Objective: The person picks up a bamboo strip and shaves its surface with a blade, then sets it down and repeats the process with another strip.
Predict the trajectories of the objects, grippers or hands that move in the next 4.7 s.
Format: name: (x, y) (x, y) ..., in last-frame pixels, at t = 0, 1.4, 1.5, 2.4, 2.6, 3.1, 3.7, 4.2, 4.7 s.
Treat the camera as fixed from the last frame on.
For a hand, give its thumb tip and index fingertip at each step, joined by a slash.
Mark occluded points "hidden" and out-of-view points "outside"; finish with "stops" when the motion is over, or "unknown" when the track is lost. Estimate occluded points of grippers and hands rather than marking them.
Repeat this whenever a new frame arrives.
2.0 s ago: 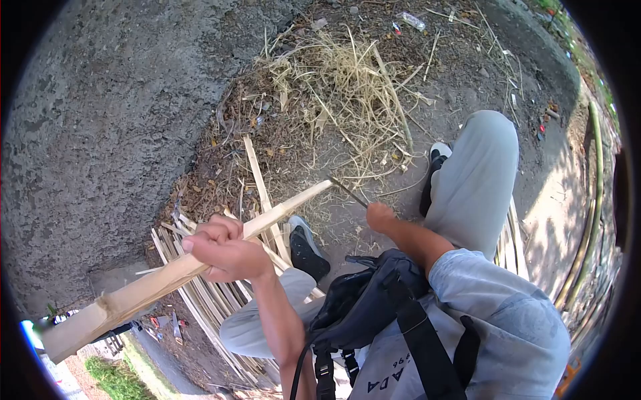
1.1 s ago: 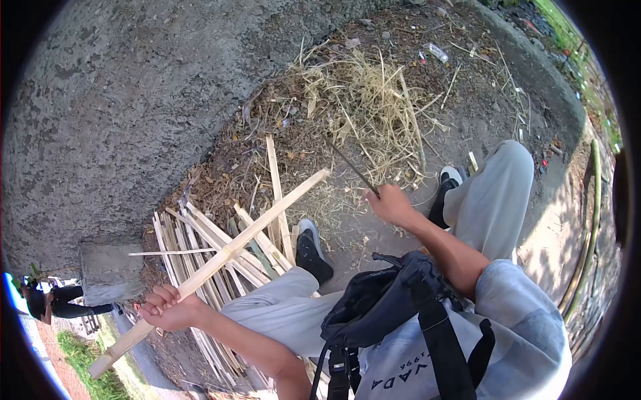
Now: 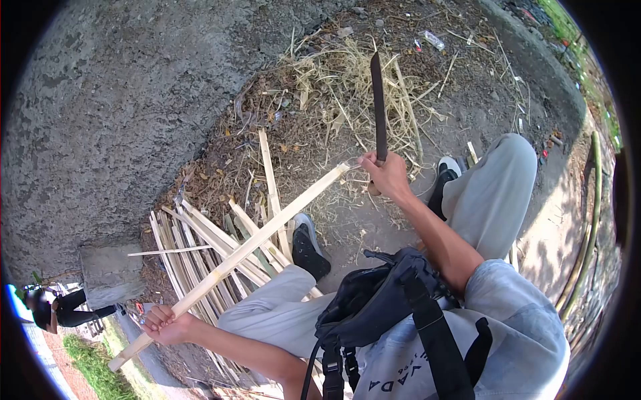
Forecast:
bamboo strip: (238, 255) (249, 256) (249, 255) (227, 264) (223, 263) (233, 261) stops
machete with wooden handle: (381, 125) (382, 137) (382, 139) (380, 157) (361, 191) (347, 201) (352, 199) (362, 210) (363, 211)
left hand: (140, 325)/(156, 328) (139, 319)/(155, 323) (140, 318)/(156, 321) (148, 306)/(165, 305) (157, 292)/(179, 291) (180, 274)/(203, 281) (186, 273)/(209, 283) (186, 270)/(210, 280) (186, 272)/(213, 279)
right hand: (364, 160)/(373, 167) (364, 168)/(376, 166) (364, 166)/(375, 166) (378, 184)/(385, 190) (371, 206)/(380, 206) (361, 213)/(370, 217) (366, 212)/(375, 218) (377, 222)/(383, 224) (374, 223)/(385, 227)

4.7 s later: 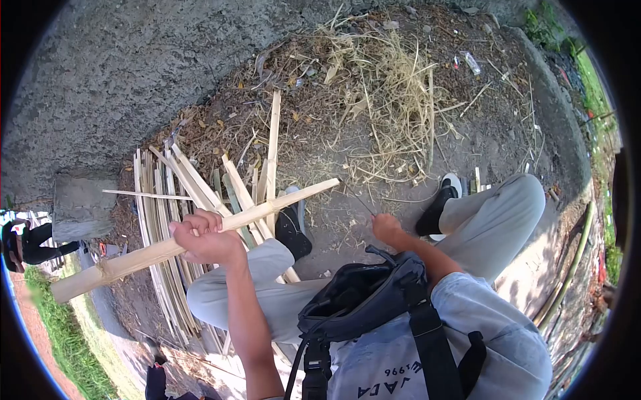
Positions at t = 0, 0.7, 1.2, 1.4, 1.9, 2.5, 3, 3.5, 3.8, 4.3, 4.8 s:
bamboo strip: (230, 223) (235, 225) (233, 226) (233, 227) (228, 225) (251, 196) (245, 197) (229, 203) (233, 201) (236, 191) (258, 184)
machete with wooden handle: (362, 202) (355, 204) (352, 202) (341, 204) (360, 180) (336, 194) (317, 192) (331, 185) (329, 191) (335, 182) (294, 179)
left hand: (170, 224)/(200, 239) (172, 224)/(201, 238) (170, 226)/(200, 240) (163, 228)/(196, 240) (160, 225)/(193, 240) (206, 180)/(213, 196) (196, 189)/(203, 198) (181, 192)/(205, 190) (152, 217)/(196, 200) (150, 221)/(201, 194) (170, 218)/(217, 185)
right hand: (370, 217)/(378, 224) (360, 213)/(368, 220) (356, 216)/(363, 222) (349, 220)/(357, 228) (357, 194)/(363, 194) (346, 211)/(355, 207) (332, 215)/(342, 214) (337, 202)/(349, 212) (336, 205)/(348, 215) (343, 195)/(354, 210) (317, 196)/(323, 208)

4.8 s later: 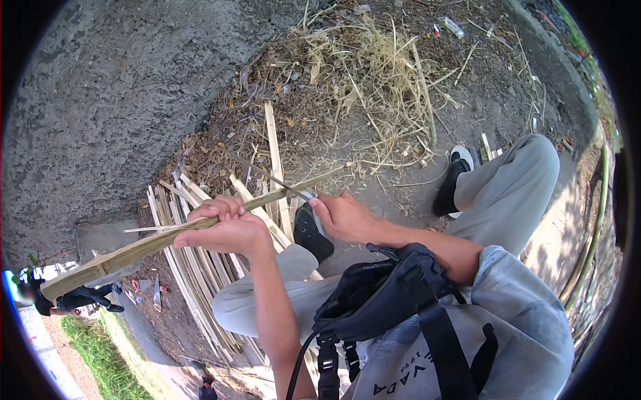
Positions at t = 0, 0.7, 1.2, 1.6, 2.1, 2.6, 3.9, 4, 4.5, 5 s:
bamboo strip: (248, 205) (256, 216) (246, 217) (249, 211) (252, 217) (260, 217) (259, 214) (260, 213) (266, 219) (263, 221)
machete with wooden handle: (290, 189) (309, 195) (325, 195) (325, 189) (360, 188) (364, 189) (344, 191) (328, 196) (304, 204) (329, 197)
left hand: (174, 252)/(211, 214) (183, 272)/(219, 234) (184, 248)/(214, 247) (210, 228)/(210, 240) (221, 238)/(214, 246) (235, 246)/(221, 247) (231, 248)/(218, 248) (233, 246)/(219, 246) (238, 254)/(225, 252) (238, 255)/(225, 254)
right hand: (316, 201)/(326, 211) (333, 205)/(342, 215) (345, 202)/(352, 209) (354, 203)/(364, 208) (363, 203)/(371, 209) (370, 202)/(380, 207) (359, 201)/(366, 208) (346, 203)/(353, 210) (335, 213)/(340, 217) (342, 207)/(350, 212)

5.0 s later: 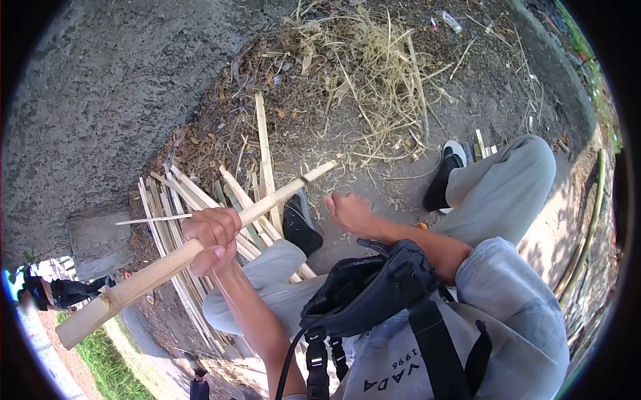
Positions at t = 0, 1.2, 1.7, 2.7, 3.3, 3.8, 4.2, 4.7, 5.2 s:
bamboo strip: (244, 217) (244, 209) (242, 210) (248, 209) (235, 212) (241, 211) (247, 210) (235, 211) (232, 211)
machete with wooden handle: (317, 190) (312, 192) (325, 184) (326, 184) (295, 190) (287, 193) (300, 194) (333, 187) (345, 182)
left hand: (220, 252)/(207, 250) (216, 242)/(204, 239) (214, 244)/(202, 241) (207, 217)/(207, 235) (194, 219)/(195, 237) unknown
right hand: (329, 200)/(338, 206) (330, 200)/(337, 205) (341, 196)/(348, 203) (335, 194)/(341, 202) (312, 206)/(322, 207) (315, 208)/(324, 209) (325, 204)/(334, 206) (338, 202)/(346, 203) (352, 196)/(359, 198)

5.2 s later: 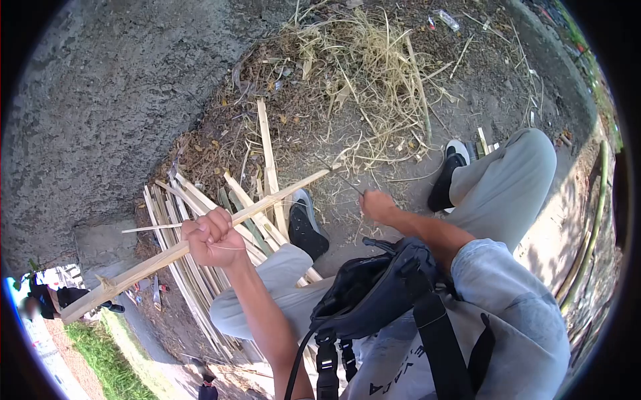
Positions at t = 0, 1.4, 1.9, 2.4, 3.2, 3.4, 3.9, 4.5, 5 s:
bamboo strip: (237, 217) (239, 214) (237, 218) (212, 233) (336, 100) (381, 39) (287, 24) (90, 70) (174, 57)
machete with wooden handle: (350, 185) (342, 187) (349, 184) (344, 153) (464, 41) outside outside outside hidden
left hand: (200, 223)/(201, 242) (201, 220)/(203, 237) (204, 224)/(204, 241) (170, 252)/(178, 261) (260, 184)/(275, 183) (256, 179)/(262, 181) (167, 6)/outside unknown
right hand: (356, 199)/(364, 201) (354, 198)/(363, 205) (360, 196)/(369, 206) (349, 180)/(359, 193) (405, 63)/(419, 74) (420, 16)/(439, 34) (318, 44)/(360, 39) (256, 60)/(300, 41) unknown

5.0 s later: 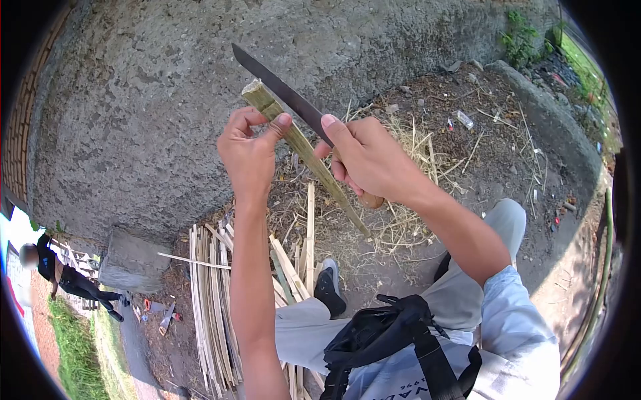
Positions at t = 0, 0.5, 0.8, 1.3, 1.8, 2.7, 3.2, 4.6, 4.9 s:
bamboo strip: (309, 155) (310, 145) (316, 148) (321, 153) (323, 147) (334, 155) (338, 154) (330, 165) (329, 162)
machete with wooden handle: (298, 104) (306, 112) (310, 113) (329, 144) (322, 114) (342, 137) (349, 139) (339, 163) (348, 173)
left hand: (286, 116)/(270, 126) (298, 113)/(281, 125) (302, 114)/(285, 126) (302, 110)/(288, 123) (308, 112)/(293, 125) (317, 109)/(300, 116) (316, 103)/(299, 111) (317, 114)/(299, 128) (308, 113)/(290, 124)
right hand: (330, 121)/(333, 164) (334, 141)/(335, 181) (337, 134)/(348, 181) (347, 159)/(354, 194) (344, 140)/(351, 184) (359, 165)/(361, 198) (367, 169)/(368, 201) (360, 194)/(366, 223) (367, 196)/(373, 225)

